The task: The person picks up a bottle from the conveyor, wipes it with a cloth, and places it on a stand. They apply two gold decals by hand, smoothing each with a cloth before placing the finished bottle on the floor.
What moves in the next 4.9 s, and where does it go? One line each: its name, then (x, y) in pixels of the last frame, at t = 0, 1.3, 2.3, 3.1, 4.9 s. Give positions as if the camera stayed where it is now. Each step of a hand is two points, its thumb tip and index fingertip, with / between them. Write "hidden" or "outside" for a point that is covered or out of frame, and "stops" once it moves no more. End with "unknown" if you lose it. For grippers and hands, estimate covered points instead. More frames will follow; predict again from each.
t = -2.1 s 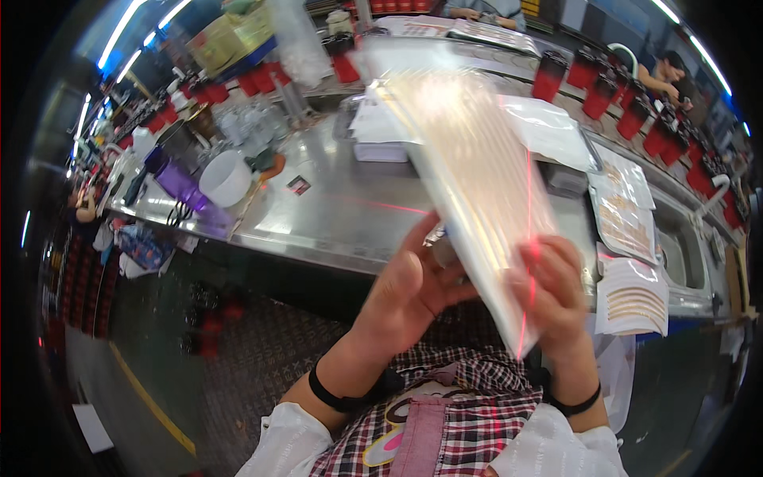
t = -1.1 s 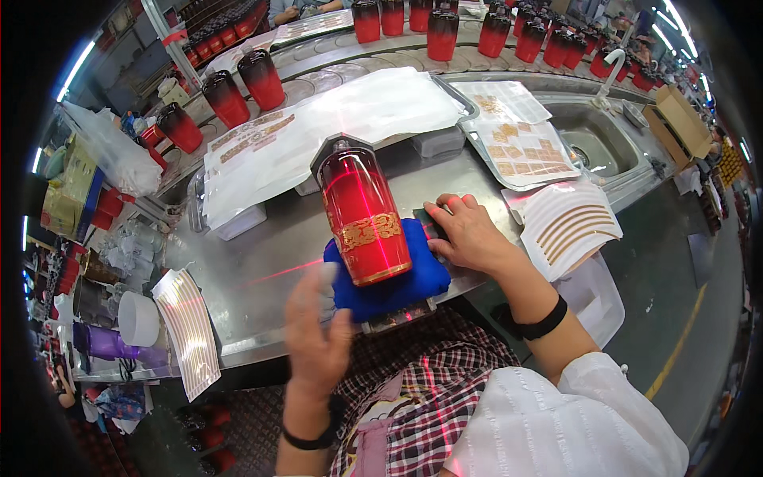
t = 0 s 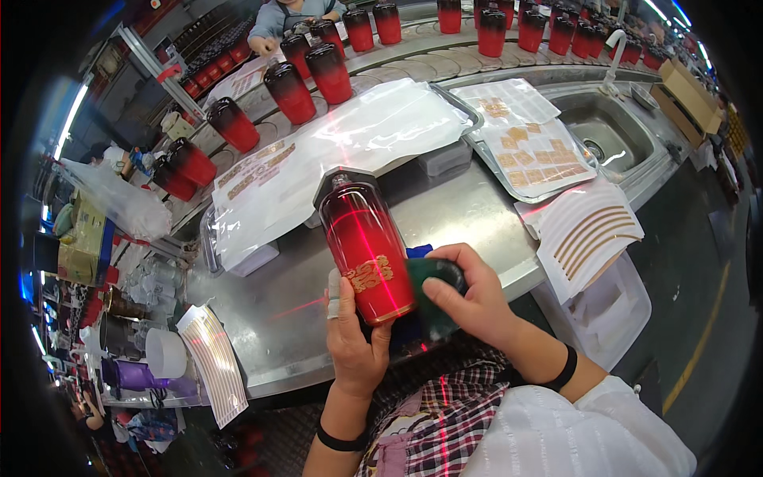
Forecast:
green squeegee with black grip: (434, 292) (435, 286) hidden hidden (414, 235)
left hand: (394, 316)/(343, 280) (391, 307)/(365, 265) (392, 325)/(365, 290) (389, 331)/(362, 295) (352, 240)/(343, 205)
right hand: (429, 281)/(433, 255) (449, 278)/(441, 244) (576, 149)/(566, 143) (490, 101)/(493, 101) (393, 268)/(375, 231)

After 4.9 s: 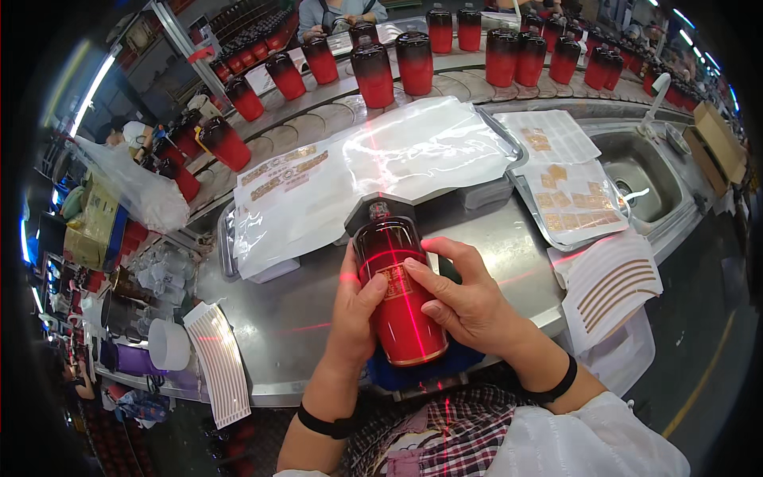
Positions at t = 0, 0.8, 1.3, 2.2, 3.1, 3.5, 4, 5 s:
green squeegee with black grip: (444, 267) (439, 261) (438, 258) (440, 259) (437, 255) (407, 245) (393, 230) (424, 207)
square gold seal decal: (395, 281) (392, 269) (391, 265) (389, 265) (391, 265) (395, 264) (398, 261) (391, 264)
left hand: (385, 274)/(375, 229) (384, 259)/(379, 228) (386, 263)/(372, 228) (375, 255)/(376, 227) unknown
right hand: (422, 305)/(409, 267) (418, 301)/(403, 259) (419, 298)/(404, 254) (418, 298)/(403, 254) (414, 294)/(401, 251) (411, 242)/(415, 216) (386, 227)/(399, 208) (411, 232)/(418, 217)

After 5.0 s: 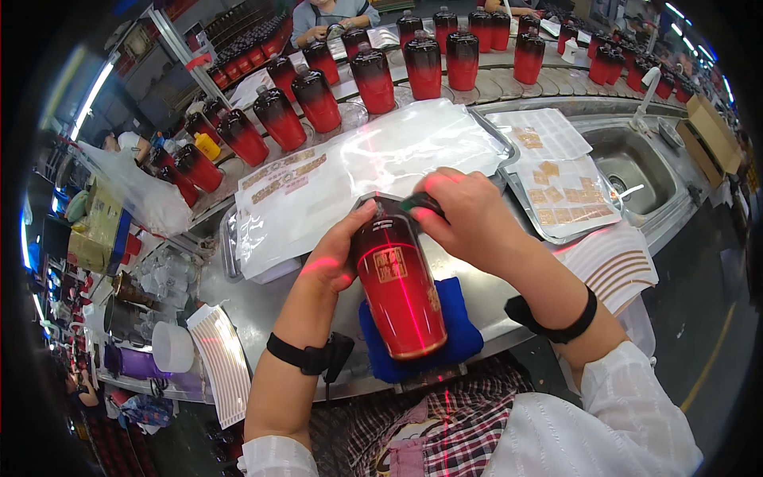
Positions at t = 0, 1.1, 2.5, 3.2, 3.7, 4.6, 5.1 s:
red and black bottle with gold band: (399, 286) (319, 401) outside (257, 429) hidden hidden hidden
red and black bottle: hidden hidden hidden hidden (233, 154) (330, 88) (390, 324)
green squeegee with black grip: (421, 206) (420, 384) (345, 424) (382, 316) (396, 164) (440, 195) (477, 223)
square gold seal decal: (390, 264) (320, 399) outside hidden hidden hidden hidden
left hand: (367, 201)/(387, 208) (222, 374)/(235, 353) outside/(236, 471) (247, 431)/(245, 437) (249, 430)/(244, 437) (248, 428)/(230, 417) (355, 332)/(348, 242)
right hand: (408, 230)/(415, 216) (413, 381)/(412, 365) (329, 423)/(321, 402) (376, 294)/(345, 285) (373, 135)/(353, 130) (348, 50)/(360, 44) (404, 178)/(403, 184)

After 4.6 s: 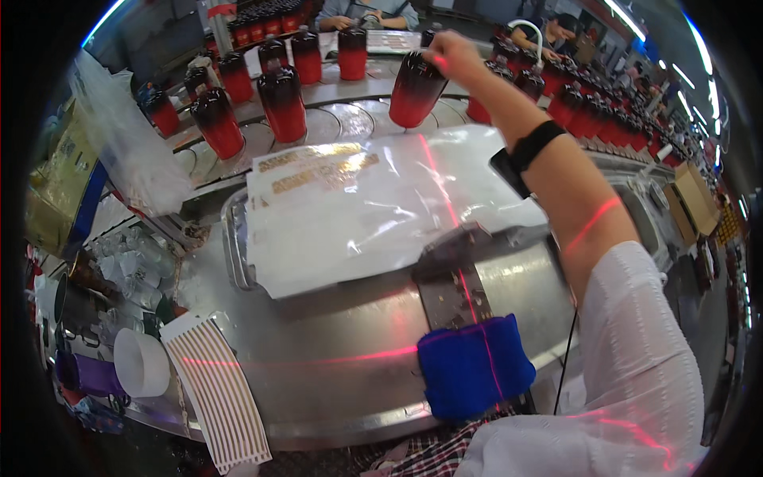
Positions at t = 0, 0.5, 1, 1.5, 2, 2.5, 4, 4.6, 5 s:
red and black bottle: (418, 87) (553, 356) (469, 309) (466, 311) (415, 323) (398, 346) (435, 337) (456, 317) (454, 319)
green squeegee with black grip: (564, 237) (600, 267) hidden hidden hidden hidden hidden (553, 244) hidden
gold logo and characters decal: hidden hidden hidden hidden hidden hidden hidden (526, 296) (482, 298)
left hand: outside/(243, 471) (517, 370)/(466, 269) (456, 262)/(472, 262) (453, 266)/(469, 269) (440, 297)/(444, 279) (428, 311)/(421, 283) (457, 311)/(444, 285) (461, 290)/(456, 267) (480, 311)/(426, 270)
right hand: (424, 54)/(436, 52) (569, 219)/(553, 222) (493, 255)/(469, 238) (502, 299)/(492, 265) (595, 231)/(579, 217) (574, 197)/(560, 192) (529, 174)/(530, 171) (537, 264)/(539, 250) (485, 274)/(486, 261)

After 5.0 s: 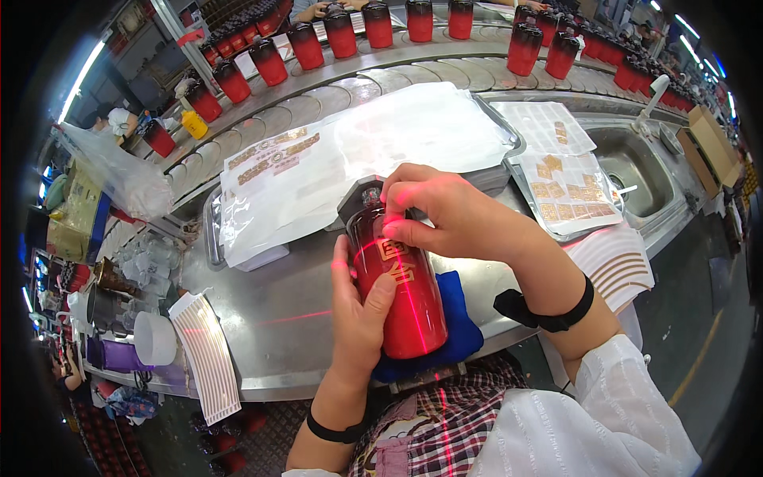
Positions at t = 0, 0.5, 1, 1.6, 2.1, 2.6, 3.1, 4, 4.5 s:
left hand: (387, 272)/(354, 235) (390, 275)/(354, 236) (386, 272)/(355, 234) (394, 273)/(356, 234) (394, 272)/(356, 235) (366, 225)/(354, 204) (367, 225)/(362, 209) (354, 222)/(361, 185) (391, 279)/(393, 228)
right hand: (395, 234)/(397, 220) (388, 236)/(392, 222) (383, 232)/(390, 218) (383, 234)/(391, 216) (391, 212)/(397, 197) (413, 259)/(401, 219) (410, 259)/(397, 218) (414, 210)/(418, 190) (417, 200)/(421, 183)

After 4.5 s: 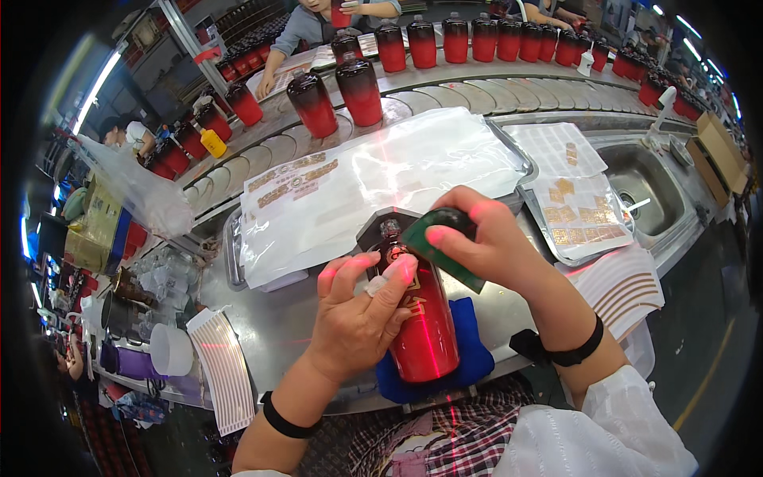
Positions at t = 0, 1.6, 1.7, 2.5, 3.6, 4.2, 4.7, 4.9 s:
green squeegee with black grip: (445, 247) (428, 312) (427, 337) (458, 296) (488, 304) (485, 303) (486, 311) (496, 302)
small red text decal strip: (305, 190) (305, 190) (305, 190) (305, 190) (304, 190) (296, 240) (287, 254) (280, 260)
left hand: (408, 306)/(411, 259) (378, 330)/(358, 288) (378, 331)/(358, 288) (411, 331)/(412, 279) (293, 204)/(289, 193) (288, 265)/(286, 251) (285, 269)/(284, 258) (279, 269)/(278, 264)
right hand: (433, 232)/(437, 214) (438, 340)/(437, 325) (442, 354)/(440, 338) (455, 279)/(455, 279) (488, 287)/(486, 268) (485, 289)/(484, 271) (486, 296)/(485, 276) (496, 288)/(487, 265)

